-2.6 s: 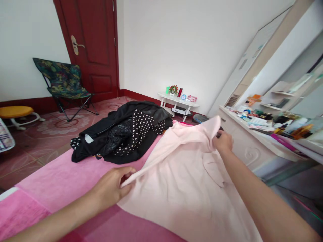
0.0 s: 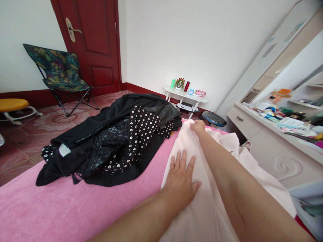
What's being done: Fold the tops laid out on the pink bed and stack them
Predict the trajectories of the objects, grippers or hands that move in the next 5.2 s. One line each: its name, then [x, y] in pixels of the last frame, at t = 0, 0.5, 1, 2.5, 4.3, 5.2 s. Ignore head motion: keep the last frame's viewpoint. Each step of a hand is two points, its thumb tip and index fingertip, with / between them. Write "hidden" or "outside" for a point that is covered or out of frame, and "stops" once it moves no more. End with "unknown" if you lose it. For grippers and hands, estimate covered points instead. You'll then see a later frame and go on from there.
light pink sweatshirt: [204, 185] [204, 186] [211, 200] [214, 204] [217, 222] [222, 213]
left hand: [201, 182]/[195, 157] [193, 173]/[189, 156] [194, 176]/[190, 160] outside [174, 154]/[176, 148] [187, 172]/[188, 163]
right hand: [192, 123]/[192, 121] [183, 128]/[186, 121] [193, 155]/[191, 145] [219, 158]/[217, 155] [226, 220]/[218, 203] outside

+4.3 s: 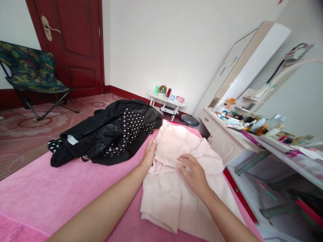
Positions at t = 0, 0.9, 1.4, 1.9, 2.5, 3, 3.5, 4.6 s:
light pink sweatshirt: [177, 171] [179, 166] [176, 164] [172, 158] [172, 163] [173, 166] [179, 175] [176, 163]
left hand: [154, 141]/[156, 138] [163, 152]/[164, 146] [163, 158]/[169, 155] [163, 158]/[169, 155] [163, 158]/[169, 155] [162, 157]/[167, 154] [162, 157]/[166, 155] [158, 152]/[157, 144]
right hand: [179, 167]/[177, 162] [190, 178]/[183, 176] [174, 140]/[171, 138] unknown

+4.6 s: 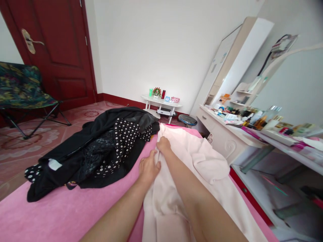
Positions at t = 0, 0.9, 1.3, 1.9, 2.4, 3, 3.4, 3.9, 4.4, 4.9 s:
light pink sweatshirt: [179, 171] [182, 182] [186, 175] [188, 180] [182, 184] [185, 184] [187, 186] [188, 188] [189, 184] [193, 191]
left hand: [158, 162]/[156, 153] [156, 163]/[156, 160] [161, 161]/[157, 154] [155, 161]/[158, 159] [168, 170]/[164, 157] unknown
right hand: [157, 143]/[160, 141] [156, 152]/[154, 146] [183, 204]/[177, 191] [166, 229]/[160, 220] [172, 158]/[174, 148] [202, 182]/[200, 173] [245, 160]/[240, 158] [221, 192]/[214, 180] [245, 224]/[239, 208] [240, 212]/[227, 199]

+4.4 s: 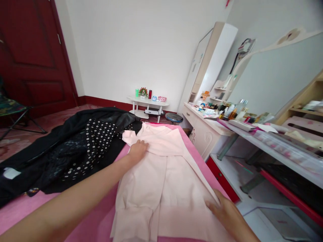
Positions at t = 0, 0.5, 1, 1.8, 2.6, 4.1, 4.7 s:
light pink sweatshirt: [164, 175] [162, 178] [154, 175] [157, 175] [149, 170] [151, 165] [156, 168]
left hand: [143, 149]/[148, 147] [150, 118]/[153, 117] [133, 119]/[134, 119] [158, 178]/[160, 180] [139, 159]/[141, 146] [169, 185]/[168, 182] [157, 170]/[157, 156]
right hand: [208, 200]/[206, 188] [196, 188]/[190, 181] [167, 234]/[159, 200] [193, 226]/[193, 234] [160, 150]/[168, 145] [170, 145]/[169, 141] [163, 142]/[165, 136]

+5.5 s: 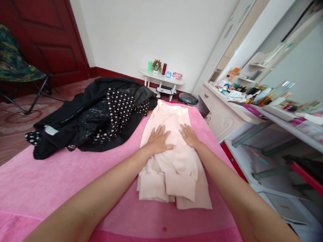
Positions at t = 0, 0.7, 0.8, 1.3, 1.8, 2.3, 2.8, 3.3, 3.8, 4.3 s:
light pink sweatshirt: [173, 147] [171, 149] [171, 149] [178, 170] [181, 131] [173, 135] [172, 130] [170, 133] [173, 134] [174, 133]
left hand: [175, 148]/[170, 132] [131, 169]/[147, 158] [134, 168]/[150, 158] [151, 189]/[159, 190] [162, 118]/[163, 114] [156, 124]/[153, 118] [175, 142]/[177, 132] [173, 129]/[174, 122] [158, 147]/[159, 132] [155, 145]/[161, 141]
right hand: [181, 130]/[181, 124] [211, 179]/[202, 166] [206, 177]/[198, 166] [212, 194]/[198, 183] [210, 128]/[202, 129] [191, 131]/[194, 127] [170, 134]/[173, 125] [172, 127]/[174, 120] [192, 151]/[191, 140] [198, 158]/[199, 156]

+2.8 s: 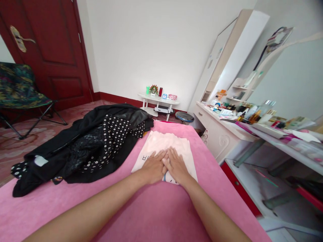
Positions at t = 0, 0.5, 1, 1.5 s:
left hand: [170, 166]/[171, 155] [167, 151]/[169, 143] [151, 173]/[153, 156] [148, 171]/[155, 166]
right hand: [164, 158]/[168, 147] [167, 150]/[169, 141] [188, 177]/[187, 163] [195, 185]/[196, 182]

